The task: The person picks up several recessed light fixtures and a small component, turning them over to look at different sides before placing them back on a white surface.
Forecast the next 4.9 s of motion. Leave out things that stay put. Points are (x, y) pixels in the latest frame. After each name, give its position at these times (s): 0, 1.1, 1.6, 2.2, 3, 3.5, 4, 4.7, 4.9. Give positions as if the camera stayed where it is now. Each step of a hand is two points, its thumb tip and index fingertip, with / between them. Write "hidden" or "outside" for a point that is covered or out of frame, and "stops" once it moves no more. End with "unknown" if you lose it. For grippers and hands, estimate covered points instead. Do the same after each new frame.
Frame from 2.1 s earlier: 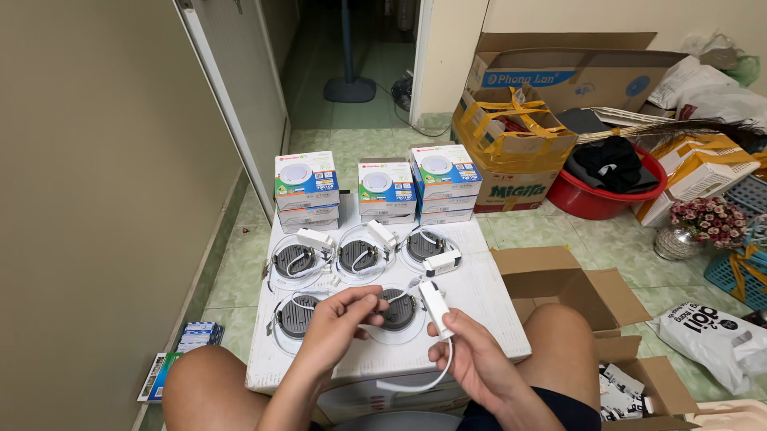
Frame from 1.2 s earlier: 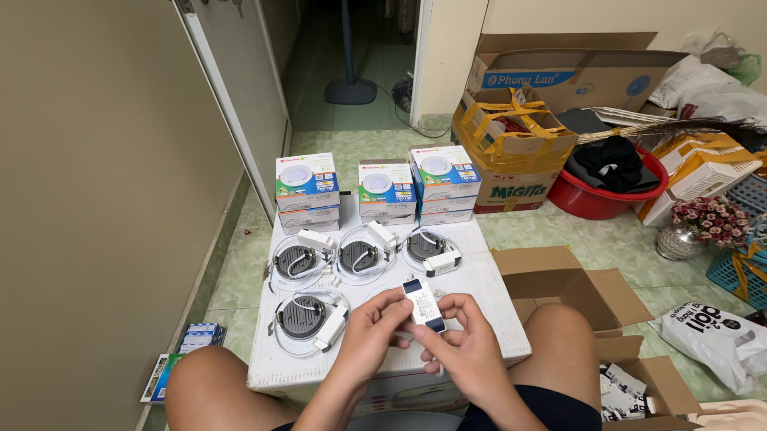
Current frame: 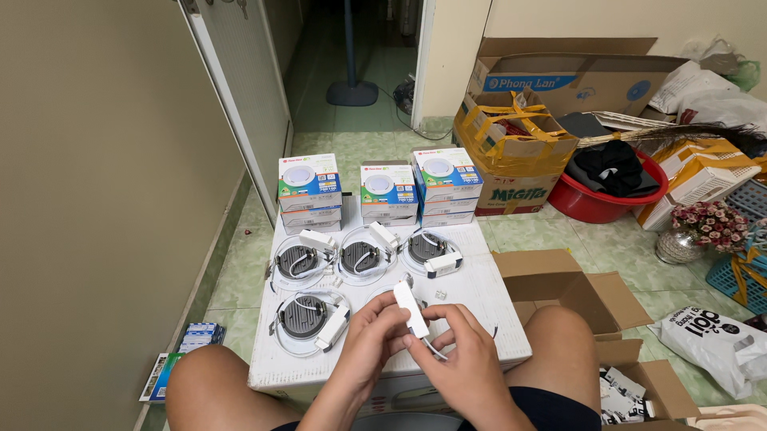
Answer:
left hand: (407, 311)/(411, 298) (397, 318)/(419, 292) (396, 321)/(418, 294) (403, 297)/(399, 318) (415, 275)/(417, 302) (406, 287)/(396, 299) (378, 290)/(378, 272) (376, 305)/(382, 288) (385, 315)/(389, 296)
right hand: (411, 340)/(423, 321) (407, 351)/(421, 319) (407, 347)/(417, 313) (426, 323)/(401, 331) (441, 298)/(399, 307) (424, 321)/(386, 329) (413, 356)/(394, 357) (422, 355)/(409, 352) (447, 335)/(435, 329)

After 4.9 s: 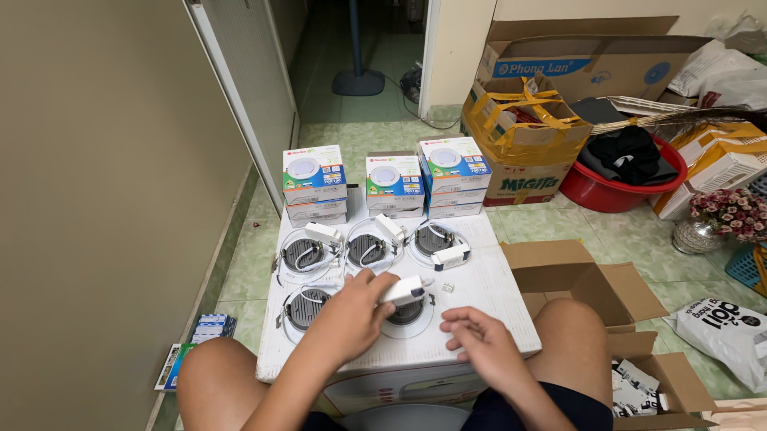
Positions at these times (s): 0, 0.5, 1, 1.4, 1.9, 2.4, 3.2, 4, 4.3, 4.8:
round recessed light with wired white driver: (405, 309) (399, 305) (396, 305) (396, 304) (395, 303) (399, 317) (409, 312) (439, 323) (437, 326) (443, 335)
left hand: (389, 306)/(393, 288) (320, 329)/(358, 302) (362, 286)/(351, 271) (367, 314)/(361, 312) (376, 309)/(378, 323) (375, 332)/(373, 336) (392, 330)/(380, 326) (411, 329)/(396, 286) (396, 314)/(394, 301) (421, 337)/(401, 264)
right hand: (453, 326)/(440, 321) (427, 309)/(419, 285) (411, 280)/(403, 272) (402, 279)/(395, 275) (391, 311)/(394, 277) (389, 344)/(396, 290) (399, 335)/(410, 280) (460, 289)/(445, 279) (454, 291)/(439, 280) (451, 296)/(440, 291)

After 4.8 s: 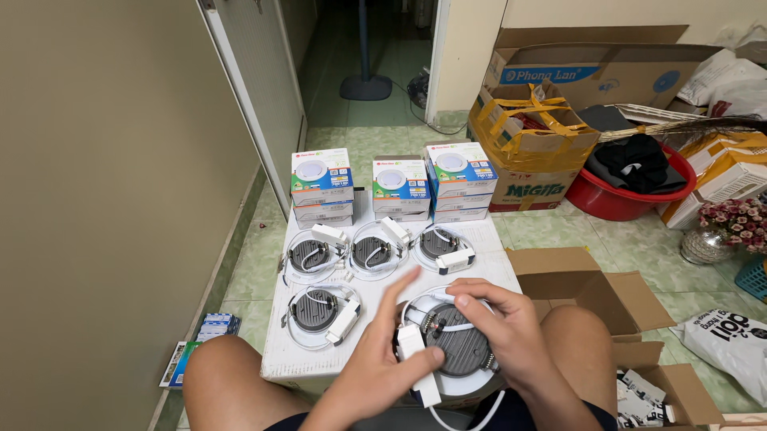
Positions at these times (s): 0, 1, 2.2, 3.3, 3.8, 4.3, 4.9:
round recessed light with wired white driver: (454, 339) (402, 299) (412, 304) (442, 313) (432, 323) (426, 323) (444, 336)
left hand: (434, 340)/(413, 268) (394, 319)/(373, 269) (407, 321)/(381, 282) (411, 334)/(408, 325) (404, 334)/(390, 333) (421, 325)/(409, 308) (429, 340)/(423, 305)
right hand: (462, 300)/(450, 295) (470, 307)/(471, 284) (457, 300)/(461, 298) (479, 317)/(469, 283) (488, 318)/(467, 293) (441, 352)/(464, 294) (470, 345)/(469, 300)

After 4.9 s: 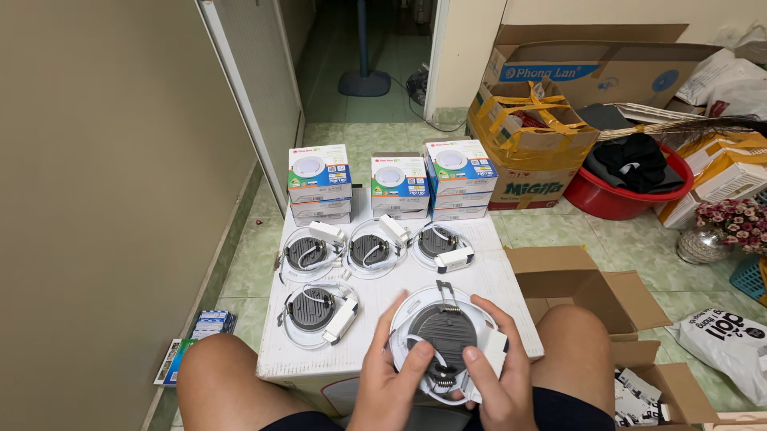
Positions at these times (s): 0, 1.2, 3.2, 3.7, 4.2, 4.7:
round recessed light with wired white driver: (441, 339) (461, 315) hidden hidden (540, 283) (516, 291)
white and blue light packaging box: (399, 180) (399, 180) (398, 178) (399, 172) (420, 236) (427, 316)
left hand: (426, 343)/(420, 307) (422, 334)/(423, 318) (408, 183)/(367, 171) (404, 175)/(363, 167) (404, 219)/(391, 205) (425, 338)/(427, 312)
right hand: (468, 349)/(467, 302) (486, 328)/(497, 286) unknown

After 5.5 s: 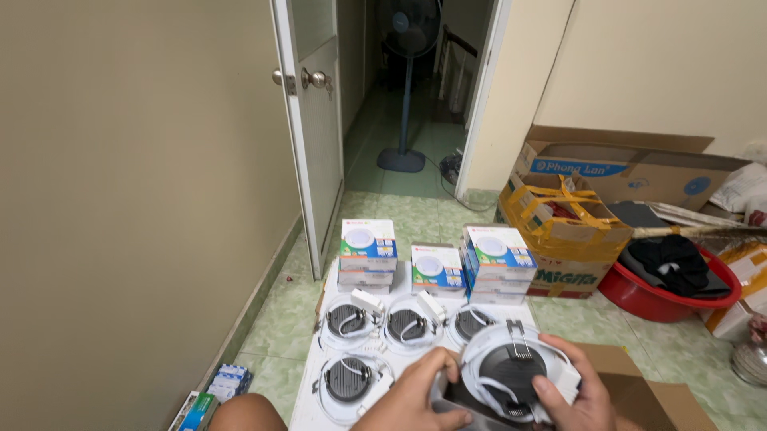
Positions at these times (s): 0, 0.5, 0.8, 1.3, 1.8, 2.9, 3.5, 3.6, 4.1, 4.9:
round recessed light with wired white driver: (513, 376) (495, 374) (484, 374) (478, 385) (479, 388) (474, 385) (470, 385) (470, 384) (463, 392) (466, 393)
left hand: (459, 417)/(453, 380) (448, 392)/(445, 379) (445, 400)/(456, 378) (457, 400)/(446, 389) (455, 409)/(439, 396) (454, 412)/(422, 376) outside outside/(493, 405) outside (447, 401)/(443, 381)
right hand: (534, 383)/(539, 337) (518, 387)/(523, 346) (511, 388)/(513, 350) (511, 403)/(501, 364) (522, 418)/(504, 372) (509, 402)/(500, 365) (505, 399)/(495, 364) (504, 400)/(495, 365) (498, 407)/(487, 371) (489, 411)/(494, 381)

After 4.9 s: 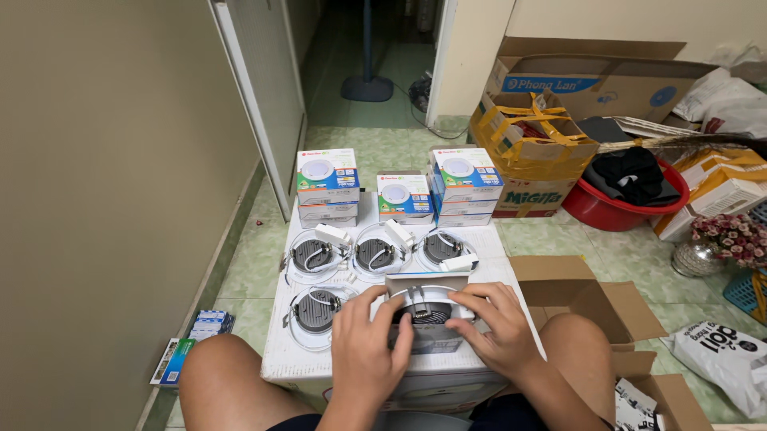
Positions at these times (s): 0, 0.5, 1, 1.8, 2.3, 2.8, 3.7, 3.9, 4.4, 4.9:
round recessed light with wired white driver: (425, 308) (423, 314) (363, 310) (443, 275) (445, 269) hidden hidden hidden hidden hidden
white and blue light packaging box: (429, 333) (427, 328) (367, 313) (446, 289) (447, 281) (472, 296) stops
small white wire connector: hidden hidden (458, 293) (510, 310) (466, 284) (461, 275) (484, 269) (482, 265) (483, 268) (481, 271)
left hand: (407, 317)/(402, 299) (408, 340)/(371, 288) (365, 337)/(338, 308) (423, 304)/(416, 279) (424, 297)/(402, 242) (465, 289)/(463, 260) (485, 281)/(485, 255) (483, 280)/(482, 251) (481, 283)/(482, 258) (481, 279)/(485, 261)
right hand: (449, 322)/(453, 294) (522, 292)/(510, 284) (458, 307)/(461, 284) (508, 317)/(513, 304) (463, 298)/(465, 281) (468, 288)/(463, 271) (493, 286)/(484, 254) (488, 281)/(483, 254) (486, 285)/(484, 256) (485, 287)/(483, 264)

